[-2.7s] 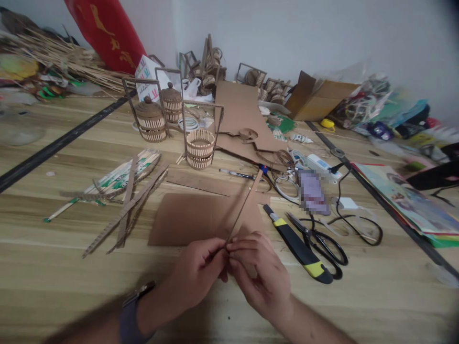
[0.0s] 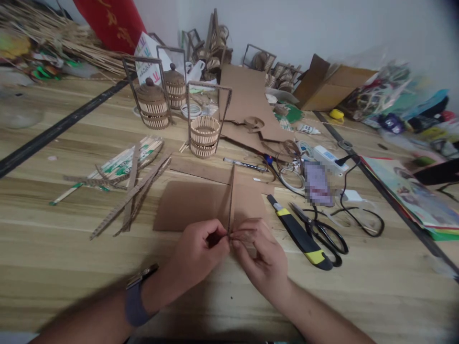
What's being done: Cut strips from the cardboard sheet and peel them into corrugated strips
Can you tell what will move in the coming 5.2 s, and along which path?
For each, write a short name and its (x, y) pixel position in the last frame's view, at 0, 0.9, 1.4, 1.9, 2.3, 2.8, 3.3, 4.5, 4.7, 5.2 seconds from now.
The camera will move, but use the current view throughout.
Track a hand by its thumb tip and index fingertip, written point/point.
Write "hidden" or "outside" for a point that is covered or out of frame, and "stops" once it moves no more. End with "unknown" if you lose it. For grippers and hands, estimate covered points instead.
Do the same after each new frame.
thin cardboard strip: (232, 205) (239, 209) (240, 205) (242, 205) (235, 208) (234, 208) (236, 203) (241, 205) (235, 204) (239, 203)
left hand: (228, 240)/(223, 248) (229, 241)/(223, 247) (231, 244)/(230, 255) (226, 244)/(223, 255) (230, 242)/(226, 253) (232, 243)/(226, 257) (231, 245)/(225, 258) (228, 244)/(220, 257) (229, 239)/(225, 254) (227, 234)/(227, 254)
right hand: (235, 237)/(231, 243) (240, 237)/(239, 249) (235, 239)/(228, 239) (236, 237)/(232, 245) (235, 238)/(230, 242) (236, 238)/(234, 246) (239, 236)/(236, 248) (239, 235)/(239, 249) (240, 236)/(237, 245) (238, 241)/(231, 243)

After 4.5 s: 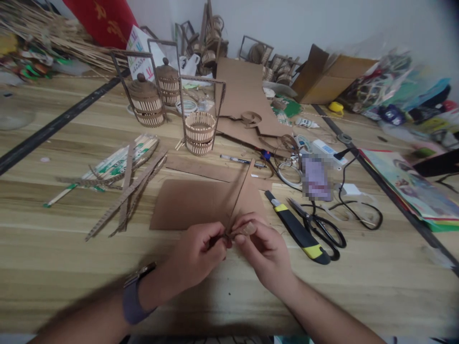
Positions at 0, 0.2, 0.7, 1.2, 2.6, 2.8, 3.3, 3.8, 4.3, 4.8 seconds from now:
thin cardboard strip: (237, 202) (231, 202) (236, 200) (230, 204) (231, 209) (231, 209) (230, 207) (227, 214) stops
left hand: (225, 241)/(218, 254) (226, 236)/(222, 251) (224, 231)/(224, 251) (229, 232)/(225, 248) (230, 236)/(227, 256) (230, 239)/(227, 258) (230, 234)/(229, 250) (224, 240)/(230, 260) (229, 234)/(231, 248) (226, 233)/(225, 254)
right hand: (235, 232)/(236, 246) (236, 233)/(234, 242) (235, 239)/(228, 241) (237, 238)/(230, 240) (239, 233)/(231, 233) (243, 231)/(237, 232) (232, 241)/(228, 244) (237, 235)/(240, 245) (237, 238)/(233, 242) (230, 244)/(226, 247)

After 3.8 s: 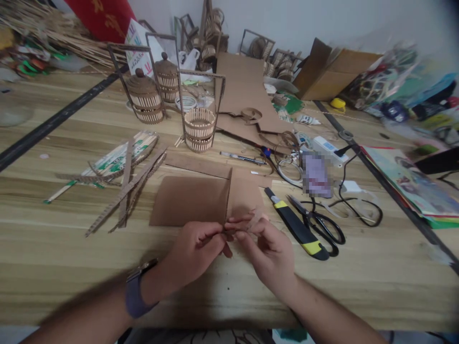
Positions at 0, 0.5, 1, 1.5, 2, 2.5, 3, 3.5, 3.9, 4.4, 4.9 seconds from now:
thin cardboard strip: (227, 210) (224, 208) (224, 210) (226, 213) (231, 210) (231, 214) (229, 215) (230, 217) (229, 216) (227, 216) (229, 220)
left hand: (223, 236)/(229, 256) (228, 230)/(230, 244) (225, 229)/(224, 250) (223, 236)/(228, 258) (229, 229)/(228, 247) (229, 234)/(225, 254) (231, 234)/(230, 247) (229, 235)/(228, 255) (233, 232)/(233, 245) (227, 231)/(228, 246) (226, 233)/(229, 254)
right hand: (236, 231)/(239, 240) (236, 234)/(232, 238) (229, 240)/(225, 242) (240, 228)/(241, 238) (236, 235)/(234, 236) (236, 230)/(238, 234) (238, 235)/(235, 236) (239, 233)/(239, 238) (236, 234)/(235, 236) (233, 238)/(228, 239) (238, 229)/(235, 231)

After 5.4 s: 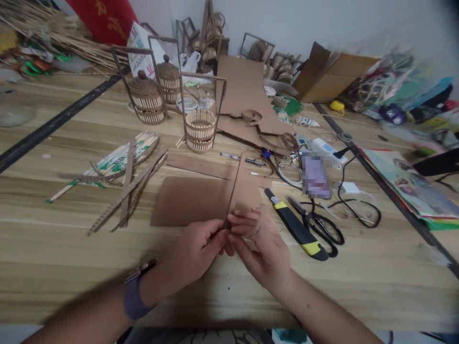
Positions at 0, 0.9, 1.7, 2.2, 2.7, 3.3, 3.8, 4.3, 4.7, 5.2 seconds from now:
thin cardboard strip: (227, 218) (227, 220) (227, 221) (232, 227) (229, 225) (227, 228) (224, 226) (225, 225) stops
left hand: (230, 230)/(230, 251) (231, 233)/(229, 254) (232, 232)/(227, 251) (232, 238)/(226, 256) (232, 235)/(228, 256) (235, 239)/(232, 251) (226, 232)/(222, 248) (229, 230)/(218, 248) (228, 231)/(217, 254) (233, 234)/(228, 253)
right hand: (234, 233)/(232, 234) (238, 233)/(231, 234) (236, 233)/(232, 232) (247, 223)/(241, 225) (238, 231)/(234, 233) (241, 231)/(236, 232) (236, 237)/(230, 239) (242, 222)/(236, 225) (236, 230)/(229, 231) (239, 231)/(231, 230)

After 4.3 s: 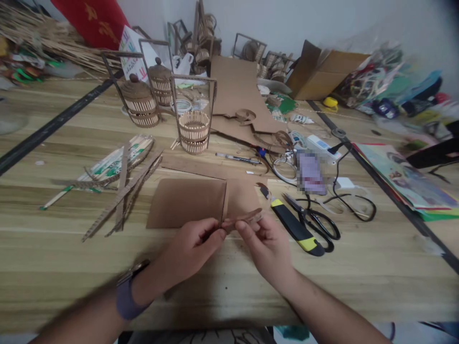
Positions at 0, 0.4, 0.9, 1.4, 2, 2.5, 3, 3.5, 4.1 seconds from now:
left hand: (224, 230)/(214, 248) (224, 230)/(214, 254) (228, 233)/(224, 252) (220, 233)/(218, 250) (228, 229)/(227, 246) (225, 236)/(221, 261) (226, 229)/(226, 248) (226, 237)/(223, 259) (224, 231)/(222, 250)
right hand: (237, 221)/(232, 225) (231, 229)/(225, 230) (235, 230)/(226, 229) (231, 234)/(223, 233) (233, 232)/(226, 232) (236, 222)/(230, 223) (226, 232)/(224, 226) (237, 222)/(231, 224) (227, 232)/(225, 234)

